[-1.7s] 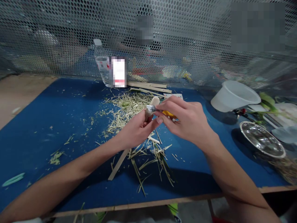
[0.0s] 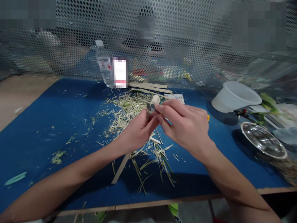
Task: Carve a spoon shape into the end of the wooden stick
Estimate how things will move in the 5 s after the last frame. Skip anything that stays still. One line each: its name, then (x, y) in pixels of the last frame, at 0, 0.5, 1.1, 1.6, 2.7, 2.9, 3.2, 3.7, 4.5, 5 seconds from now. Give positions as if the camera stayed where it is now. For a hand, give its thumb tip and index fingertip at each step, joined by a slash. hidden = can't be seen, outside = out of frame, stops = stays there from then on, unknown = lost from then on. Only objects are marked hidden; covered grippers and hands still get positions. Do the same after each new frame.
flat wooden stick: (139, 134) (139, 135) (140, 135) (138, 137) (139, 136) (139, 136) (138, 137) (135, 141) stops
left hand: (162, 118)/(155, 121) (164, 120)/(153, 124) (154, 114)/(152, 120) (157, 113)/(153, 122) (161, 122)/(157, 119) (165, 124)/(159, 119) (166, 121)/(156, 122) stops
right hand: (162, 113)/(157, 110) (163, 109)/(163, 106) (158, 114)/(159, 111) (163, 110)/(159, 109) (160, 115)/(159, 112) (161, 116)/(159, 112) stops

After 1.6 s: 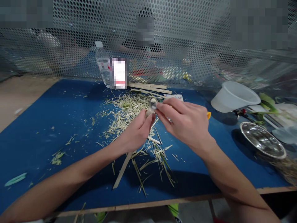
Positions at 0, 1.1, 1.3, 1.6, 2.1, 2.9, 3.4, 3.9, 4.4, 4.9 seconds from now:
flat wooden stick: (138, 138) (138, 136) (138, 136) (137, 138) (134, 141) (135, 140) (134, 142) (134, 142) (140, 137) (142, 132)
yellow utility knife: (174, 111) (169, 116) (169, 116) (170, 114) (170, 113) (170, 115) (170, 114) (171, 113) (183, 103) (183, 101)
left hand: (156, 113)/(152, 122) (160, 122)/(156, 119) (164, 125)/(158, 119) (165, 122)/(155, 122) (164, 119)/(154, 125) (164, 122)/(154, 126) (163, 121)/(154, 126) (164, 119)/(154, 124) (153, 111)/(154, 115) (150, 106)/(160, 113)
right hand: (162, 111)/(159, 109) (159, 116)/(158, 113) (160, 116)/(158, 112) (160, 114)/(157, 112) (160, 114)/(156, 111) (161, 115)/(156, 113) (160, 115)/(156, 113) (160, 114)/(155, 111) (173, 99)/(174, 94) (173, 98)/(172, 98)

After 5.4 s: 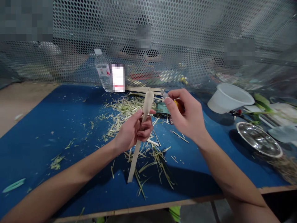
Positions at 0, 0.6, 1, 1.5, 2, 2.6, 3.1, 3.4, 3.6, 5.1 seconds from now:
flat wooden stick: (141, 133) (140, 133) (139, 133) (139, 134) (139, 134) (137, 136) (136, 136) (136, 136) (136, 137) (135, 133)
yellow utility knife: (176, 104) (169, 110) (163, 118) (165, 117) (164, 117) (162, 118) (158, 116) stops
left hand: (145, 109)/(155, 115) (148, 113)/(150, 118) (148, 113)/(152, 115) (152, 116)/(157, 113) (151, 114)/(155, 113) (149, 111)/(149, 116) (145, 109)/(142, 122) (143, 105)/(142, 125) (142, 105)/(142, 126) (144, 105)/(139, 126)
right hand: (166, 101)/(166, 102) (159, 110)/(159, 106) (154, 118)/(150, 112) (155, 118)/(151, 114) (153, 118)/(150, 114) (151, 116)/(148, 112) (149, 116)/(146, 112) (147, 119)/(144, 114) (147, 120)/(144, 116) (147, 120)/(151, 117)

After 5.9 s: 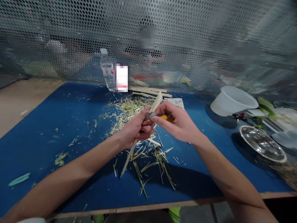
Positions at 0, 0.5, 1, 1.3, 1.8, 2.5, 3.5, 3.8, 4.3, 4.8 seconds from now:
flat wooden stick: (140, 132) (139, 131) (140, 131) (141, 132) (141, 131) (141, 130) (144, 131) stops
yellow utility knife: (165, 117) (164, 118) (164, 119) (168, 118) (166, 119) (167, 119) (166, 123) stops
left hand: (152, 104)/(144, 125) (150, 102)/(141, 125) (152, 103)/(140, 126) (153, 105)/(140, 127) (155, 107)/(139, 129) (155, 106)/(136, 129) (159, 109)/(144, 129) (159, 109)/(146, 129) (160, 112)/(146, 128) (158, 110)/(147, 130)
right hand: (153, 119)/(157, 117) (151, 120)/(157, 119) (152, 121)/(158, 120) (155, 122)/(161, 120) (153, 123)/(160, 121) (153, 122)/(159, 120) (154, 128)/(158, 124) (153, 128)/(157, 124) (152, 136)/(157, 129) (150, 127)/(160, 124)

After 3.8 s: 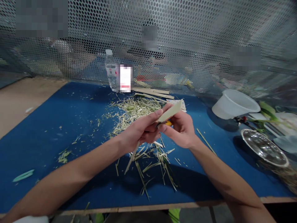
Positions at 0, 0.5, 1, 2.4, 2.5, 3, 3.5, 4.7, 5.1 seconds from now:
flat wooden stick: (149, 131) (151, 131) (150, 130) (149, 128) (150, 128) (152, 128) (153, 128) (151, 124) (150, 122)
yellow utility knife: (169, 123) (170, 124) (169, 122) (173, 119) (175, 120) (180, 119) (177, 118) (177, 114) (170, 115)
left hand: (164, 109)/(150, 129) (165, 112)/(150, 128) (163, 111)/(151, 130) (163, 109)/(144, 129) (162, 108)/(143, 129) (167, 113)/(144, 130) (167, 112)/(146, 130) (162, 108)/(142, 126) (161, 104)/(143, 126)
right hand: (158, 128)/(161, 124) (156, 136)/(162, 129) (154, 127)/(164, 124) (158, 124)/(167, 121) (158, 125)/(166, 122) (163, 125)/(171, 123) (161, 128)/(168, 123) (164, 124)/(170, 117) (159, 121)/(166, 117)

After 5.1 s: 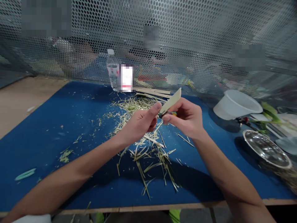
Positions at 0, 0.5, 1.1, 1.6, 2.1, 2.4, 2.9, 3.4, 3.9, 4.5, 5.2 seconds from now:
flat wooden stick: (152, 121) (153, 120) (151, 113) (151, 114) (150, 115) (146, 117) (146, 118) (149, 117) (151, 119) stops
yellow utility knife: (173, 115) (169, 122) (179, 117) (176, 117) (175, 114) (176, 113) (172, 121) (173, 120) (174, 112) (172, 113) (172, 113)
left hand: (164, 103)/(145, 126) (161, 110)/(155, 127) (158, 107)/(155, 117) (160, 110)/(155, 119) (159, 111)/(159, 112) (156, 106)/(156, 109) (158, 108)/(161, 102) (157, 111)/(166, 102) (158, 113)/(166, 102) (160, 113)/(167, 105) (167, 119)/(161, 117)
right hand: (162, 120)/(169, 117) (163, 117)/(168, 116) (162, 118)/(170, 111) (163, 109)/(164, 111) (162, 110)/(162, 112) (162, 111)/(165, 108) (167, 108)/(164, 109) (167, 113)/(169, 111) (168, 110)/(164, 109) (168, 114)/(169, 109) (167, 115)/(170, 111)

